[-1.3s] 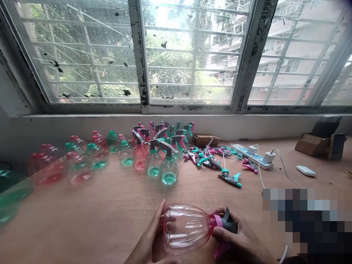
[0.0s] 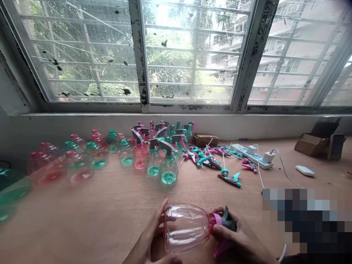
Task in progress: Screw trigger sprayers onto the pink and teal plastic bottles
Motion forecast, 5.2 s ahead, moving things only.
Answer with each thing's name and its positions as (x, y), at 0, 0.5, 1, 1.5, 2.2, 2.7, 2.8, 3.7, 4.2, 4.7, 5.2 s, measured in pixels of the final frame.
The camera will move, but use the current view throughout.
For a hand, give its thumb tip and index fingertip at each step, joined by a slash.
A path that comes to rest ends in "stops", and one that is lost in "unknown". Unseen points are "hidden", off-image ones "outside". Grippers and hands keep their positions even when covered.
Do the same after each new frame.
left hand: (175, 257)/(166, 201) (173, 263)/(166, 202) (175, 257)/(166, 203) (177, 260)/(167, 202) (176, 253)/(164, 200) (176, 257)/(166, 201) (176, 261)/(165, 200) (175, 257)/(167, 202) (173, 259)/(166, 202) (172, 255)/(166, 203) (176, 252)/(168, 203)

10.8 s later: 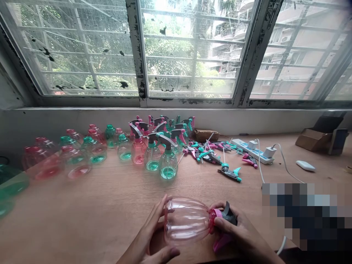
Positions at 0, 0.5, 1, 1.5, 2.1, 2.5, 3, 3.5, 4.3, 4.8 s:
translucent pink plastic bottle: (188, 220) (188, 221) (188, 221) (188, 222) (187, 228) (184, 229) (184, 230) (182, 226) (179, 229) (182, 231)
pink and grey trigger sprayer: (228, 218) (228, 217) (229, 217) (228, 219) (227, 220) (226, 221) (226, 222) (218, 212) stops
left hand: (174, 247)/(165, 197) (174, 249)/(165, 197) (175, 249)/(166, 198) (174, 252)/(167, 198) (175, 256)/(168, 200) (170, 259)/(168, 201) (180, 256)/(171, 203) (175, 246)/(169, 206) (164, 250)/(165, 200) outside/(176, 224)
right hand: (214, 218)/(211, 215) (214, 218)/(211, 215) (215, 218)/(212, 215) (214, 218)/(213, 220) (213, 216)/(214, 224) (215, 226)/(209, 220) (216, 224)/(212, 217) (218, 199)/(214, 212) (218, 216)/(212, 208) (216, 213)/(216, 221)

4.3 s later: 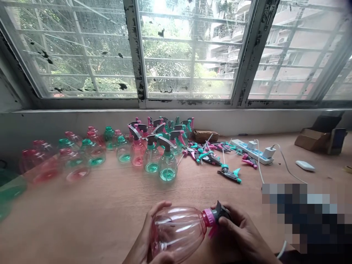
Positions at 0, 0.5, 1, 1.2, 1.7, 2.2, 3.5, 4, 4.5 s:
translucent pink plastic bottle: (179, 232) (182, 235) (181, 232) (180, 234) (185, 233) (188, 225) (188, 168) stops
pink and grey trigger sprayer: (218, 216) (219, 215) (219, 213) (220, 213) (217, 208) (219, 205) (194, 147) stops
translucent pink plastic bottle: (75, 167) (75, 167) (75, 167) (75, 167) (75, 167) (75, 167) (75, 167) (76, 177) (137, 206)
left hand: (163, 255)/(164, 203) outside/(175, 228) (161, 242)/(165, 202) (169, 258)/(167, 209) outside/(174, 221) (186, 257)/(175, 212) (14, 126)/(4, 123) (78, 161)/(75, 156) (148, 218)/(136, 189)
right hand: (218, 218)/(212, 211) (216, 216)/(216, 224) (221, 213)/(214, 208) (220, 216)/(215, 209) (217, 209)/(218, 212) (222, 200)/(219, 206) (191, 147)/(194, 138) (224, 144)/(220, 139) (215, 156)/(212, 153)

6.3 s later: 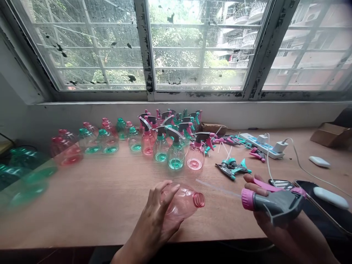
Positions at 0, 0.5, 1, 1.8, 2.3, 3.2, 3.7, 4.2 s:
translucent pink plastic bottle: (180, 203) (177, 201) (178, 198) (188, 203) (189, 207) (183, 199) stops
pink and grey trigger sprayer: (273, 202) (281, 224) (281, 223) (227, 202) (226, 213) (219, 196) stops
left hand: (175, 211)/(179, 187) (175, 211)/(176, 182) (177, 211)/(175, 181) (180, 214)/(174, 182) (183, 222)/(171, 183) (180, 217)/(167, 178) stops
right hand: (265, 193)/(260, 174) (266, 195)/(244, 186) (267, 199)/(249, 191) (234, 185)/(220, 179) (223, 191)/(218, 180) (220, 195)/(213, 191) (221, 194)/(217, 196) (222, 194)/(217, 194)

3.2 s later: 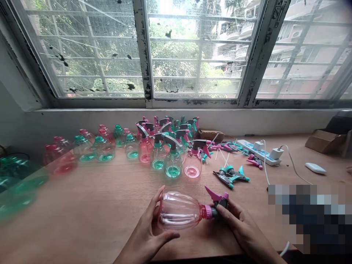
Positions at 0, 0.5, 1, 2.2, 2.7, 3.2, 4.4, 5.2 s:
translucent pink plastic bottle: (180, 210) (181, 213) (182, 212) (183, 211) (183, 213) (183, 212) (188, 217) (176, 208)
pink and grey trigger sprayer: (218, 206) (219, 206) (219, 206) (220, 206) (220, 206) (220, 206) (223, 205) (223, 217)
left hand: (177, 231)/(164, 187) (174, 230)/(164, 191) (175, 233)/(164, 190) (176, 233)/(165, 188) (178, 235)/(165, 187) (177, 232)/(165, 188) (183, 253)/(167, 188) (164, 211)/(166, 206)
right hand: (218, 206)/(211, 201) (219, 204)/(216, 207) (220, 204)/(215, 204) (221, 204)/(216, 201) (221, 203)/(216, 201) (221, 203)/(216, 202) (224, 202)/(218, 198) (227, 220)/(218, 214)

